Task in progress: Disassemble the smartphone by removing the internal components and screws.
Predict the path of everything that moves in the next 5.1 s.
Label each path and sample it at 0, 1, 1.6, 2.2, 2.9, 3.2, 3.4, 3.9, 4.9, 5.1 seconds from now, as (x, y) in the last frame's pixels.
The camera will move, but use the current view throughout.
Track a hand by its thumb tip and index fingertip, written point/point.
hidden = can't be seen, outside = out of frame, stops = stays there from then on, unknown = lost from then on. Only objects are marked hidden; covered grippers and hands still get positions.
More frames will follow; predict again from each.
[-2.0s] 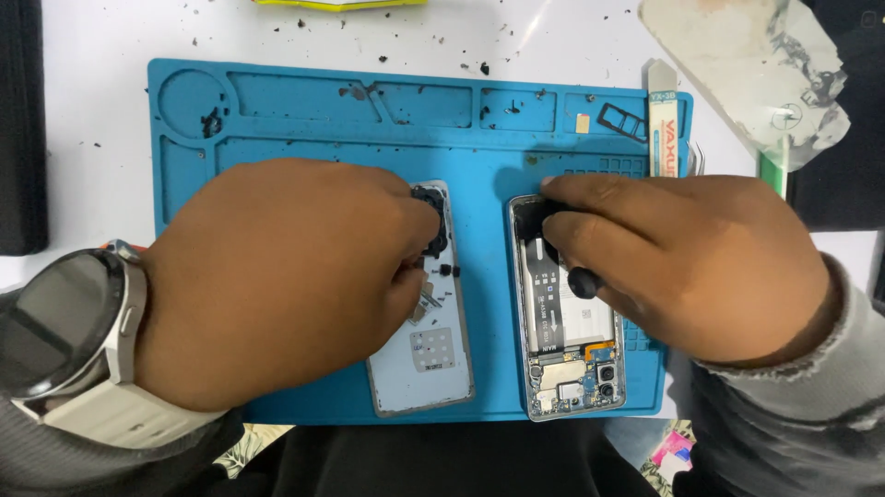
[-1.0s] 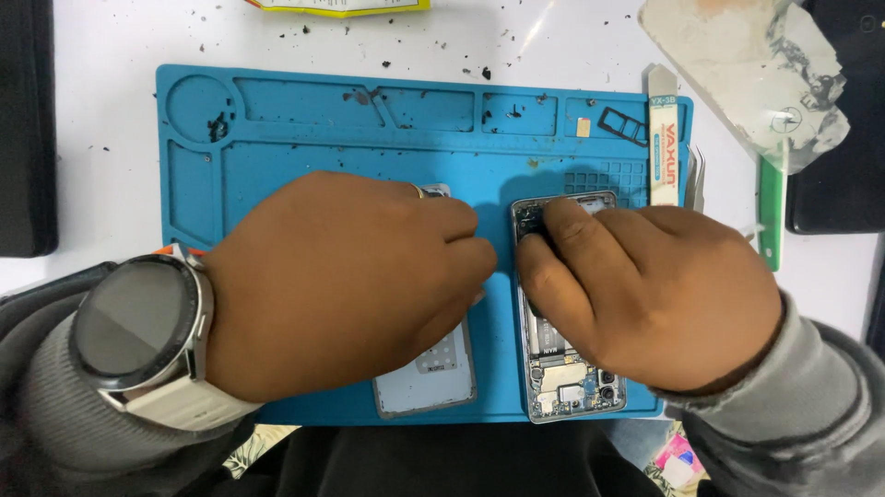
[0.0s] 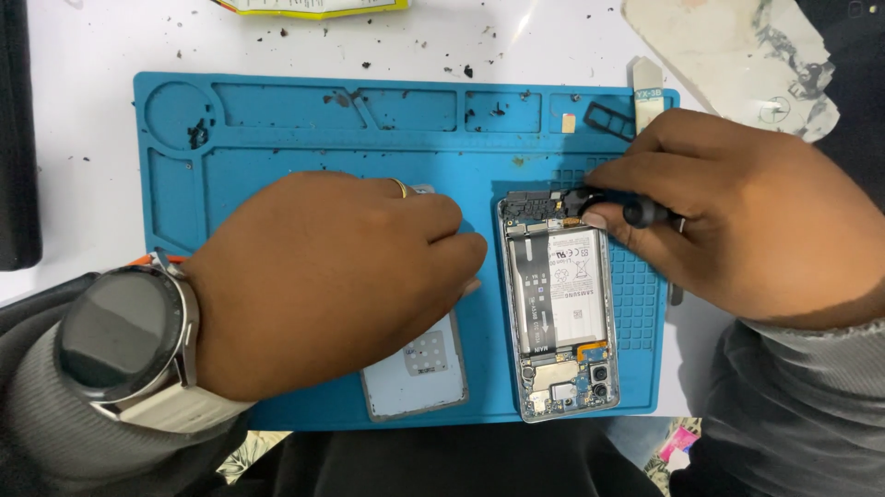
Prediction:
black and yellow screwdriver: (650, 214) (642, 265) (678, 187) (664, 194) (724, 136) (642, 222) (623, 227) (613, 207) (703, 85) (708, 92)
curved metal tweezers: (675, 293) (675, 293) (675, 293) (675, 293) (675, 293) (675, 293) (675, 293) (675, 293) (675, 293) (662, 274)
black plastic speaker cover: (552, 206) (548, 204) (428, 220) (413, 226) (427, 336) hidden hidden hidden hidden hidden
left hand: (458, 291)/(430, 280) (408, 230)/(489, 212) (451, 211)/(491, 155) (440, 233)/(439, 211) (469, 291)/(486, 246) (468, 347)/(513, 298) (463, 333)/(499, 286) (474, 302)/(489, 269) (461, 308)/(484, 268) (459, 308)/(484, 267)
right hand: (606, 224)/(595, 181) (549, 244)/(572, 223) (609, 148)/(614, 133) (603, 170)/(612, 136) (655, 144)/(661, 102) (603, 234)/(609, 163) (579, 249)/(586, 178) (566, 223)/(583, 179) (686, 158)/(669, 129) (680, 185)/(682, 146)

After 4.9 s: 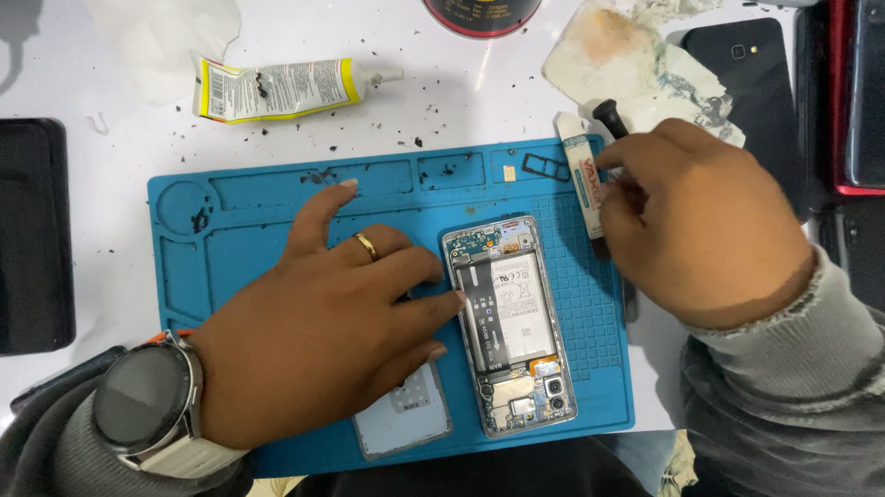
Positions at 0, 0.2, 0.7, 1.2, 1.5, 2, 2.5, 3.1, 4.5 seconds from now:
black and yellow screwdriver: (618, 133) (628, 136) (627, 163) (600, 165) stops
curved metal tweezers: (629, 297) (615, 284) (582, 253) (551, 225) (545, 225) (513, 228) stops
right hand: (622, 192)/(605, 168) (625, 215)/(623, 180) (679, 196)/(644, 155) (574, 247)/(534, 207) (563, 250)/(532, 195) (555, 247)/(521, 220) (582, 238)/(518, 212) (573, 241)/(523, 212) (569, 241)/(517, 237)

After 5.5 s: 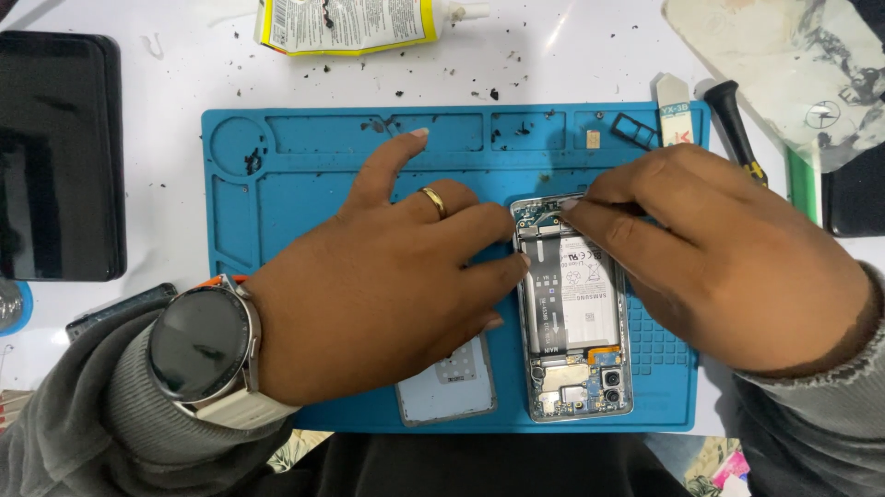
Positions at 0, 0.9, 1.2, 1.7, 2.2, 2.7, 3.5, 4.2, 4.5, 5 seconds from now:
curved metal tweezers: (566, 206) (559, 209) (557, 208) (560, 210) (559, 211) (554, 219) (621, 192) (630, 325) (639, 340) (640, 337)
left hand: (486, 318)/(506, 273) (484, 324)/(515, 271) (485, 319)/(514, 271) (485, 319)/(510, 270) (487, 319)/(515, 270) (484, 321)/(516, 271) (498, 336)/(517, 279) (507, 284)/(510, 272) (496, 305)/(524, 280) (487, 314)/(516, 273)
right hand: (606, 238)/(573, 202) (616, 224)/(576, 204) (620, 231)/(573, 207) (617, 232)/(576, 209) (628, 225)/(576, 208) (620, 237)/(566, 212) (622, 218)/(617, 162) (646, 337)/(604, 315) (642, 352)/(604, 339) (639, 343)/(605, 323)

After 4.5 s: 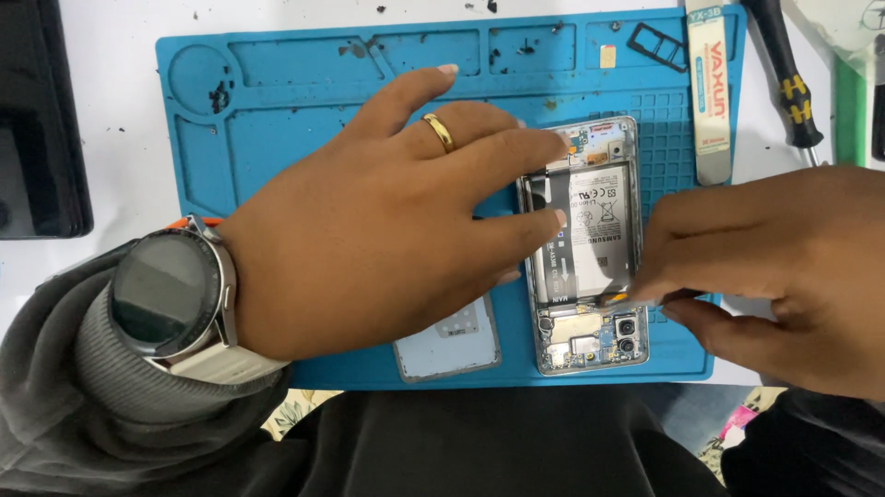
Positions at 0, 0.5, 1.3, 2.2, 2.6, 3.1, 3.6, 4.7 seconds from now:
curved metal tweezers: (664, 294) (664, 291) (670, 304) (662, 305) (659, 301) (690, 233) (698, 159) (700, 122)
black flat ribbon cable: (557, 246) (557, 246) (557, 246) (557, 246) (554, 266) (556, 268) (553, 284) (433, 336)
left hand: (506, 259)/(538, 230) (496, 270)/(529, 222) (506, 262)/(526, 228) (511, 264)/(525, 236) (508, 263)/(516, 234) (499, 277)/(525, 269) (524, 274)/(503, 255) (512, 259)/(493, 231)
right hand: (666, 308)/(624, 295) (663, 298)/(626, 278) (670, 304)/(661, 302) (664, 310)/(652, 308) (657, 318)/(645, 305) (681, 257)/(673, 216) (690, 181)/(703, 151) (723, 141)/(704, 88)

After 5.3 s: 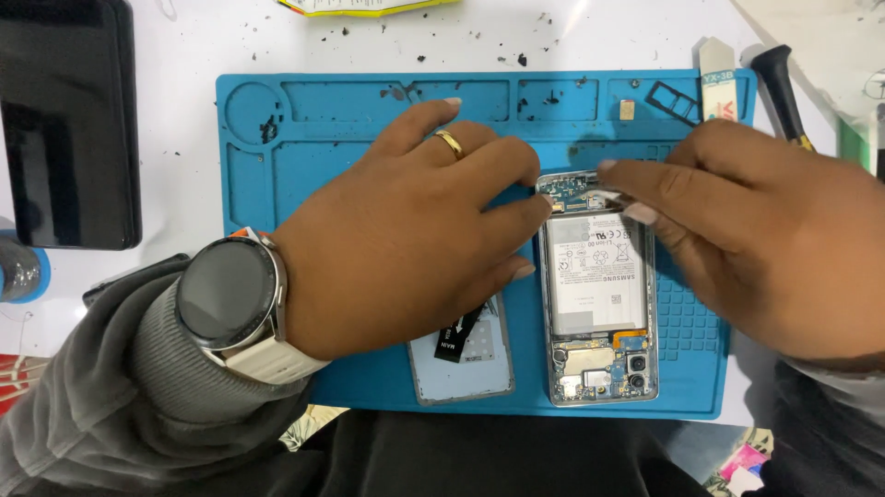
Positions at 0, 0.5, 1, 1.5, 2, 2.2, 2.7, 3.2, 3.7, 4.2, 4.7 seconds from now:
curved metal tweezers: (615, 197) (591, 204) (580, 198) (645, 194) (649, 184) (645, 187) (638, 183) (630, 186) (592, 186) (593, 176) (584, 180)
left hand: (514, 269)/(530, 212) (514, 277)/(524, 212) (517, 279)/(529, 216) (512, 288)/(542, 217) (511, 282)/(538, 225) (509, 283)/(536, 227) (510, 283)/(539, 223) stops
right hand: (644, 208)/(615, 162) (625, 220)/(611, 189) (632, 204)/(595, 179) (648, 237)/(615, 198) (682, 207)/(666, 173) (677, 214)/(659, 177) (670, 218)/(658, 169) (677, 200)/(650, 174) (635, 212)/(612, 176) (646, 198)/(619, 164) (618, 220)/(607, 168)

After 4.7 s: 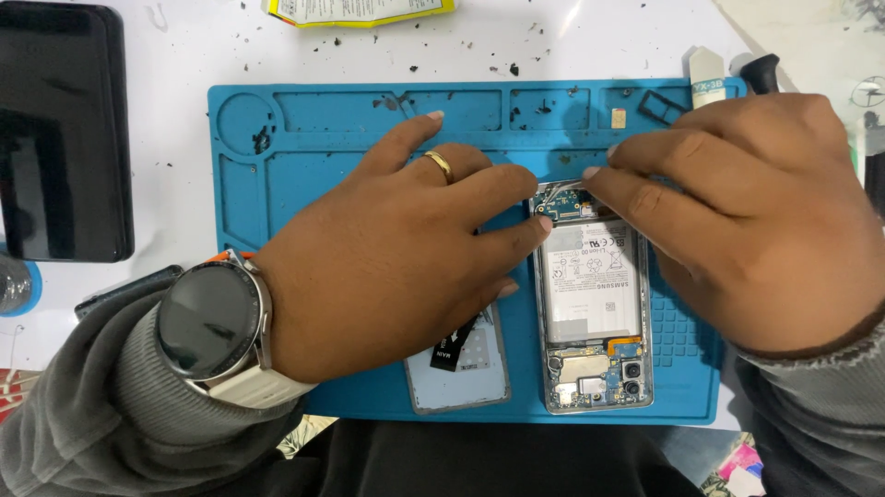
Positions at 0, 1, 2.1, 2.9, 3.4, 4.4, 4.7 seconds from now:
curved metal tweezers: (574, 185) (570, 182) (651, 202) (639, 179) (639, 203) (619, 218) (619, 216)
left hand: (500, 290)/(533, 230) (497, 293)/(532, 233) (504, 304)/(530, 229) (501, 306)/(535, 256) (503, 307)/(543, 256) (496, 309)/(536, 259) (496, 308)/(538, 258)
right hand: (608, 224)/(596, 173) (612, 206)/(590, 174) (667, 224)/(655, 175) (636, 209)/(633, 156) (657, 222)/(648, 185) (647, 242)/(628, 202) (655, 231)/(627, 200)

